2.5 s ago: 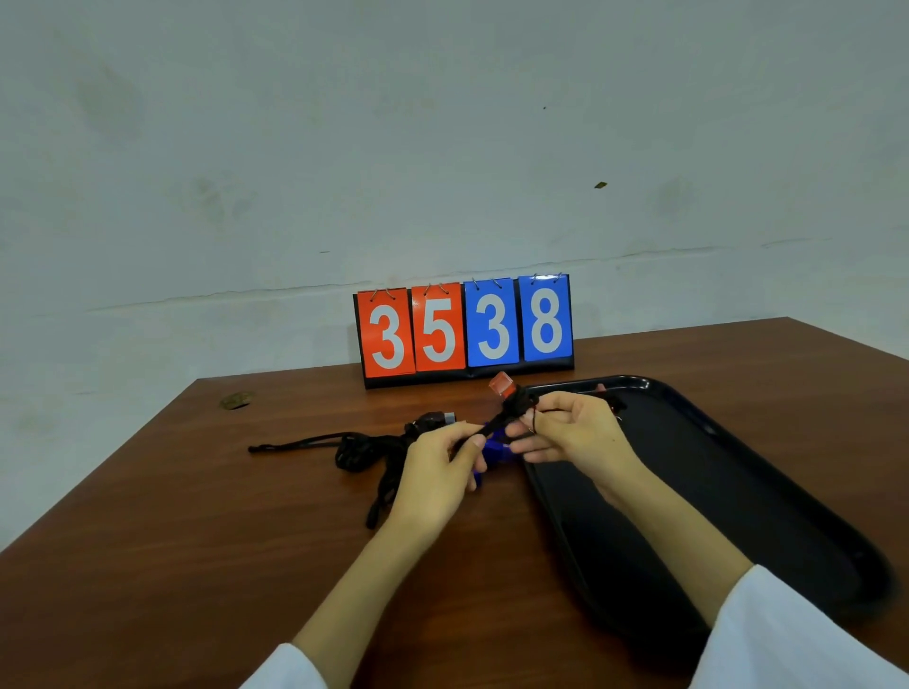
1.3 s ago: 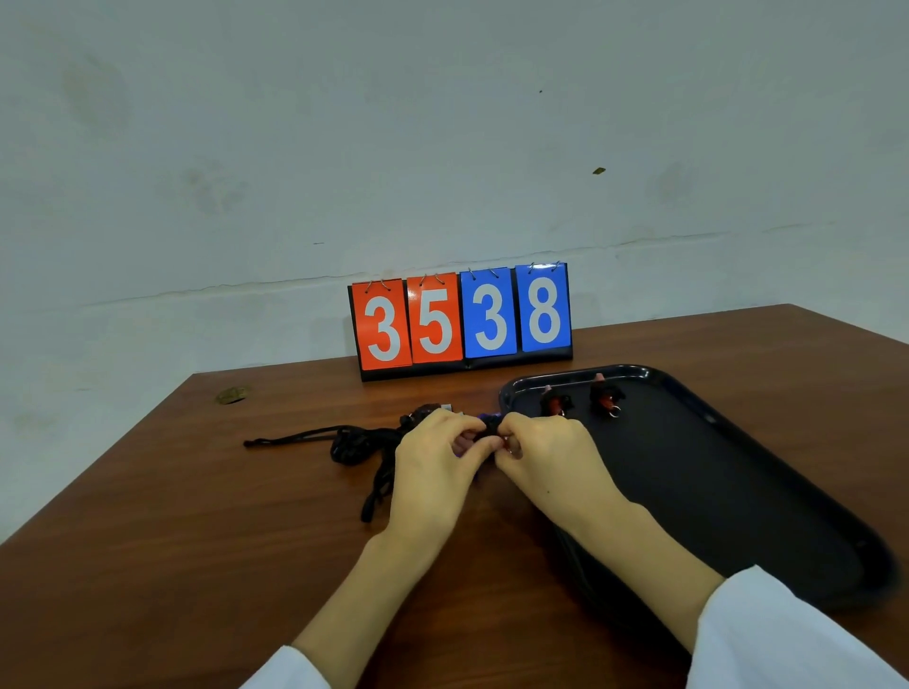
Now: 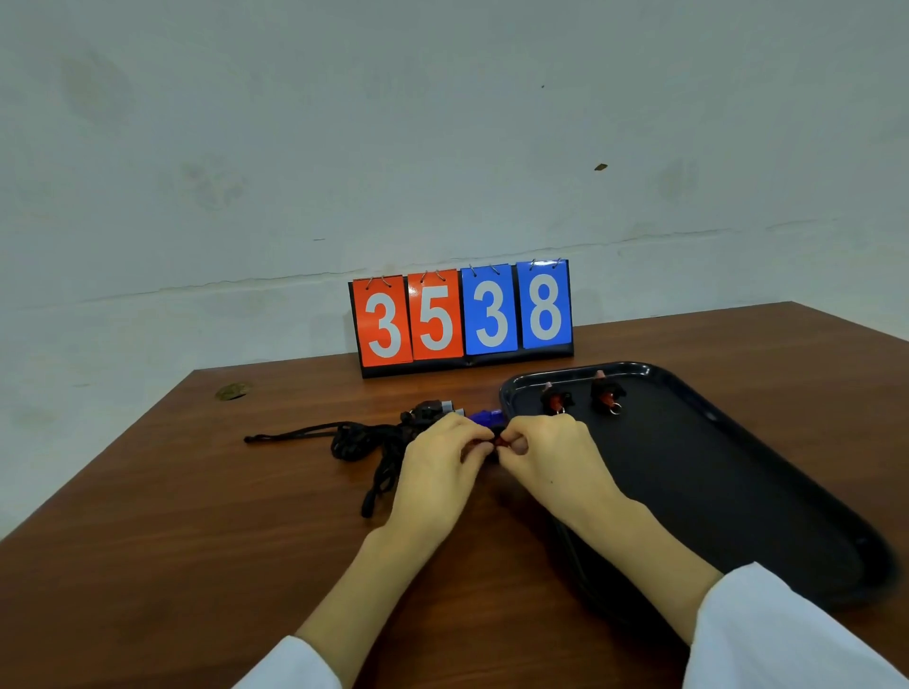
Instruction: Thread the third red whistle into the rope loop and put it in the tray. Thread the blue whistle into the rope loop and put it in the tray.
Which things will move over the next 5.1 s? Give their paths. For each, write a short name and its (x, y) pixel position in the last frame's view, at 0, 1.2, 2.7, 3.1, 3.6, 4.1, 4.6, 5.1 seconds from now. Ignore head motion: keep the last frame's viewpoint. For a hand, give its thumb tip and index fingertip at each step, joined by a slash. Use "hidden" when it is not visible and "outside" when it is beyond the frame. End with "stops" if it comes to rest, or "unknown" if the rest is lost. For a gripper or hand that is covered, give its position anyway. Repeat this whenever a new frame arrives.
red whistle with black cord: (494, 445) (536, 420) (650, 393) stops
blue whistle with black cord: (487, 420) (487, 420) (487, 420) (462, 413) (477, 366) (464, 128) (439, 35) (488, 205)
left hand: (488, 439)/(495, 426) (507, 433)/(489, 393) (399, 448)/(419, 427) (454, 437)/(458, 401) (467, 422)/(469, 405) (427, 424)/(423, 415) (468, 387)/(454, 372) (405, 229)/(429, 217)
right hand: (492, 437)/(493, 426) (527, 431)/(518, 400) (449, 454)/(470, 441) (466, 397)/(468, 392) (452, 381)/(458, 360) (441, 154)/(456, 137) (413, 66)/(429, 47) (473, 234)/(483, 207)

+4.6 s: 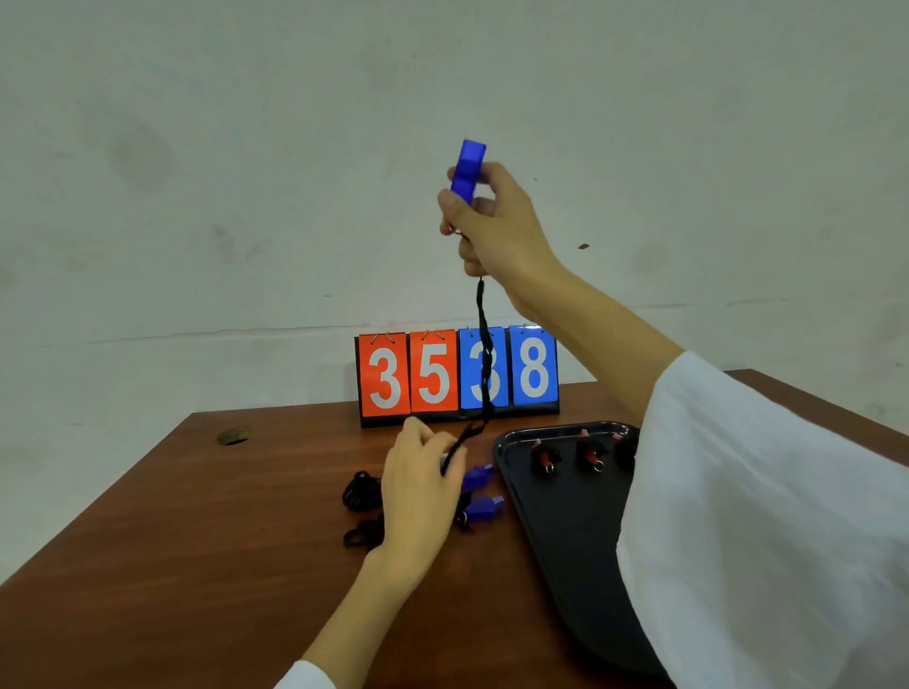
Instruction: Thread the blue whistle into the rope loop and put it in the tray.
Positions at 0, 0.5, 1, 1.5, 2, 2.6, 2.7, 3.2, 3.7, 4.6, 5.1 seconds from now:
blue whistle with black cord: (467, 172) (495, 296) (487, 370) (513, 314) (537, 365) (513, 377) (523, 388) (501, 441) (484, 516) (492, 444) (491, 486)
left hand: (470, 443)/(457, 429) (426, 308)/(447, 300) (410, 360)/(408, 386) (406, 398)/(398, 425) (413, 328)/(410, 363) (499, 450)/(507, 435) (493, 456)/(502, 468) (460, 470)/(466, 479) (481, 488)/(476, 482) (496, 483)/(496, 505) (493, 491)/(490, 492)
right hand: (445, 191)/(456, 173) (482, 314)/(489, 290) (510, 394)/(479, 395) (519, 330)/(496, 327) (527, 377)/(523, 378) (502, 393)/(516, 373) (509, 403)/(526, 385) (501, 456)/(505, 433) (498, 527)/(493, 511) (502, 459)/(506, 444) (498, 490)/(493, 469)

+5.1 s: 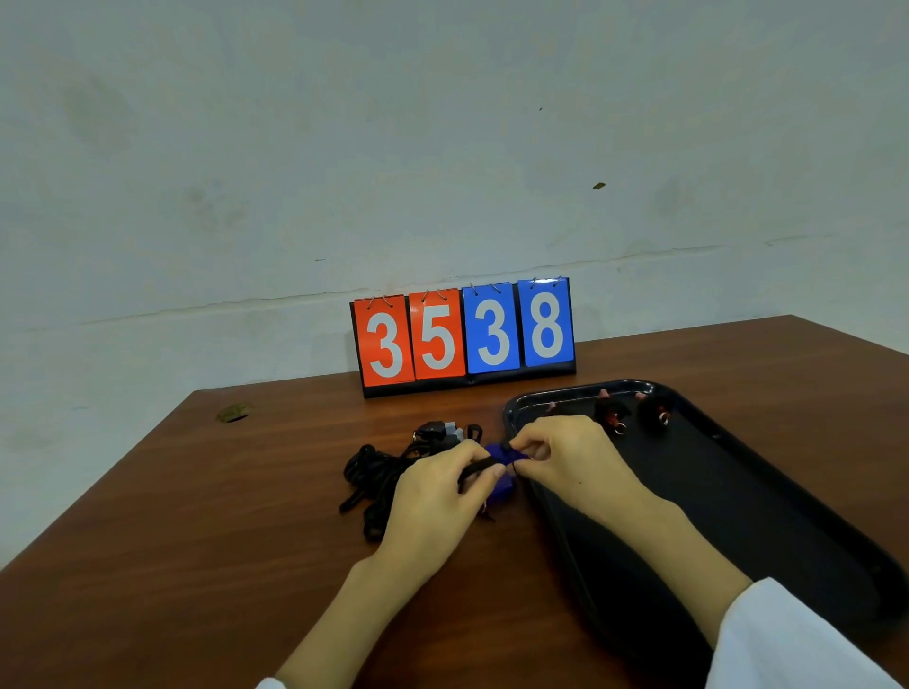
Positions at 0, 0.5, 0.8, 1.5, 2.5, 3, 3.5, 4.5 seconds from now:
blue whistle with black cord: (501, 456) (478, 495) (469, 483) (520, 398) (476, 458) (481, 424) (501, 419) (460, 500)
left hand: (500, 464)/(497, 465) (486, 460)/(476, 461) (478, 444)/(470, 475) (494, 446)/(503, 467) (454, 429)/(453, 452) (467, 439)/(479, 478) (507, 464)/(497, 497) (475, 443)/(461, 482)
right hand: (507, 462)/(501, 439) (490, 504)/(485, 484) (488, 495)/(481, 482) (527, 417)/(533, 403) (495, 472)/(486, 456) (497, 447)/(493, 429) (512, 437)/(517, 418) (484, 508)/(468, 494)

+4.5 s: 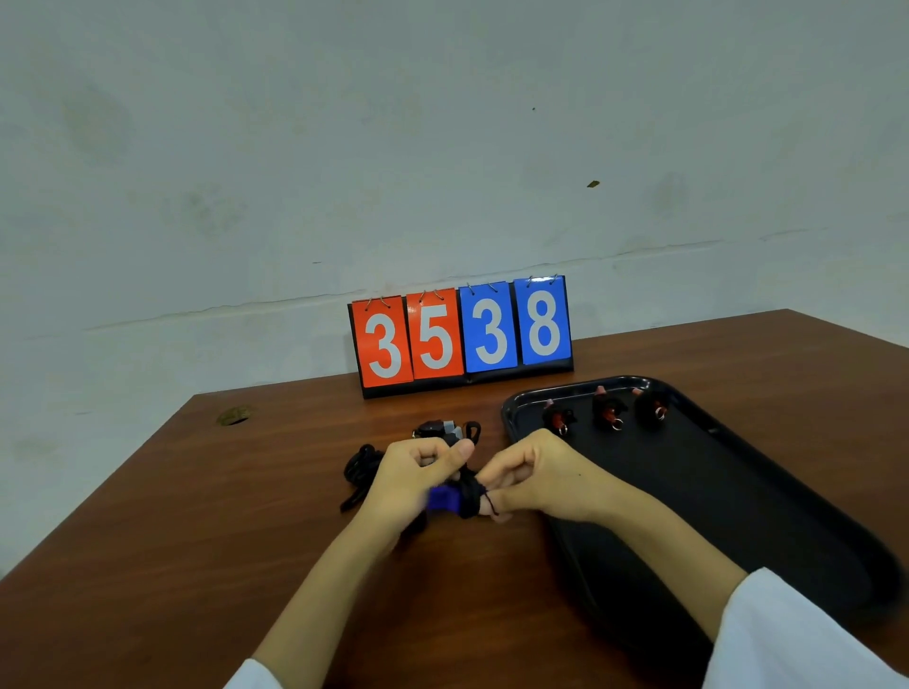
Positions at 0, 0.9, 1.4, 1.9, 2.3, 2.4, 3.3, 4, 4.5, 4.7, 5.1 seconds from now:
blue whistle with black cord: (459, 497) (498, 420) (492, 447) (474, 466) (471, 472) (472, 473) (471, 461) (476, 448) (481, 458) (478, 467) (470, 460)
left hand: (472, 441)/(459, 480) (486, 456)/(496, 458) (476, 446)/(485, 429) (459, 438)/(460, 423) (459, 442)/(460, 436) (463, 444)/(467, 440) (457, 453)/(466, 445) (452, 448)/(468, 438) (465, 449)/(477, 442) (460, 451)/(468, 454) (463, 443)/(465, 432)
right hand: (482, 505)/(466, 491) (512, 435)/(511, 418) (500, 450)/(498, 428) (485, 480)/(479, 461) (485, 495)/(473, 472) (487, 495)/(475, 472) (473, 476)/(465, 451) (478, 471)/(472, 455) (479, 467)/(475, 453) (478, 480)/(473, 473) (463, 476)/(466, 430)

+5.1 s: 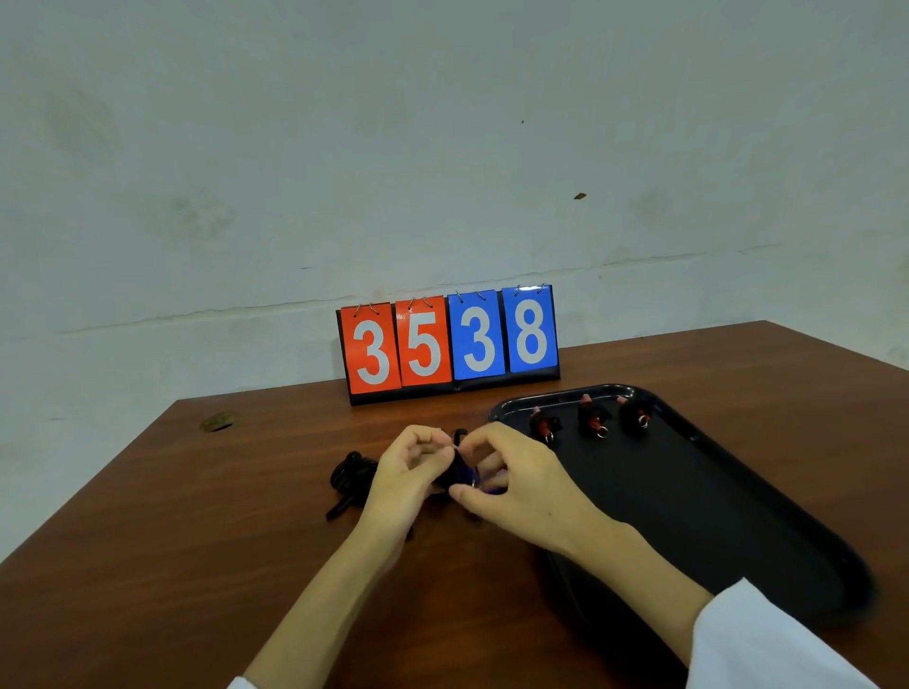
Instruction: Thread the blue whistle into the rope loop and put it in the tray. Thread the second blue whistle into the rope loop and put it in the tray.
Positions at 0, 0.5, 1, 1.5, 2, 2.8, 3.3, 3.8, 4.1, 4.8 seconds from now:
blue whistle with black cord: (457, 467) (561, 467) (579, 484) (565, 505) stops
blue whistle with black cord: (475, 500) (475, 500) (470, 506) (448, 465) (503, 335) (523, 434) (531, 271) (432, 362) (422, 404) (467, 420)
left hand: (450, 450)/(452, 439) (446, 461)/(455, 435) (490, 497)/(485, 466) (478, 477)/(458, 420) (435, 457)/(441, 449) (433, 448)/(443, 448) (421, 467)/(417, 442) (444, 413)/(454, 389) (460, 430)/(471, 447) (468, 449)/(480, 442)
right hand: (450, 483)/(453, 438) (547, 470)/(555, 438) (557, 463)/(579, 442) (457, 464)/(458, 463) (524, 316)/(506, 347) (525, 414)/(533, 458) (547, 258)/(533, 296) (457, 353)/(459, 349) (453, 401)/(452, 398) (500, 431)/(487, 407)

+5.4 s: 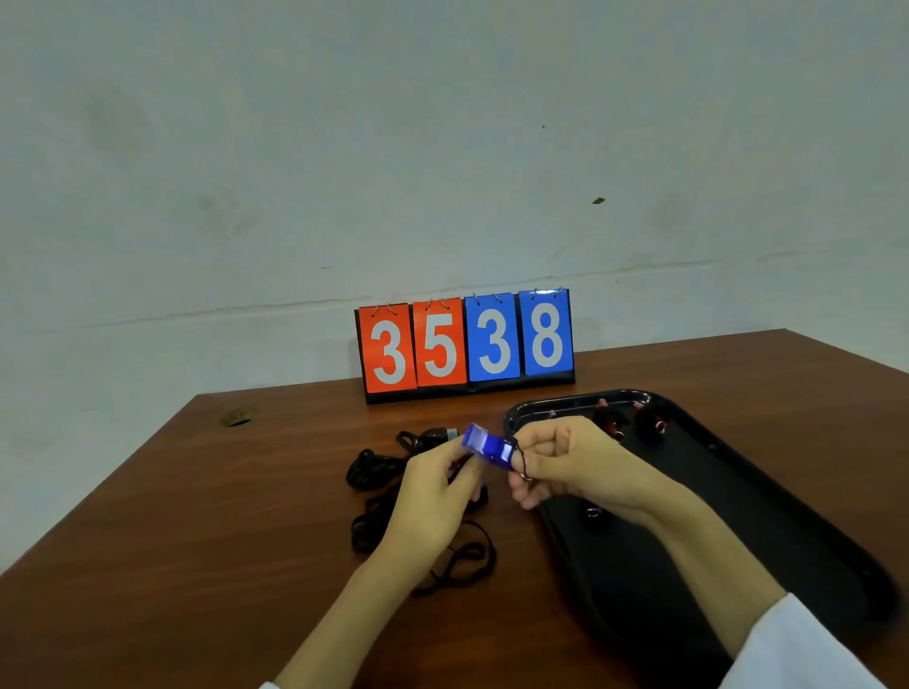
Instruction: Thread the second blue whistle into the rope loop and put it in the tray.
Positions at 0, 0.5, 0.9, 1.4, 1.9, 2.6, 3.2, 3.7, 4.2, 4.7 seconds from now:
blue whistle with black cord: (489, 446) (510, 412) (502, 441) (476, 498) (501, 409) (505, 430) (481, 503) (501, 419) (514, 426) (505, 463)
left hand: (481, 450)/(500, 464) (514, 462)/(524, 473) (500, 458)/(500, 460) (485, 454)/(484, 469) (496, 456)/(520, 454) (488, 447)/(502, 474) (475, 442)/(475, 477) (493, 448)/(512, 492) (497, 458)/(501, 484) (487, 439)/(492, 474)
right hand: (506, 461)/(498, 465) (527, 424)/(525, 414) (522, 448)/(516, 427) (502, 493)/(490, 489) (525, 431)/(514, 416) (528, 440)/(521, 418) (510, 505)/(502, 508) (523, 438)/(513, 432) (535, 439)/(529, 424) (516, 466)/(505, 447)

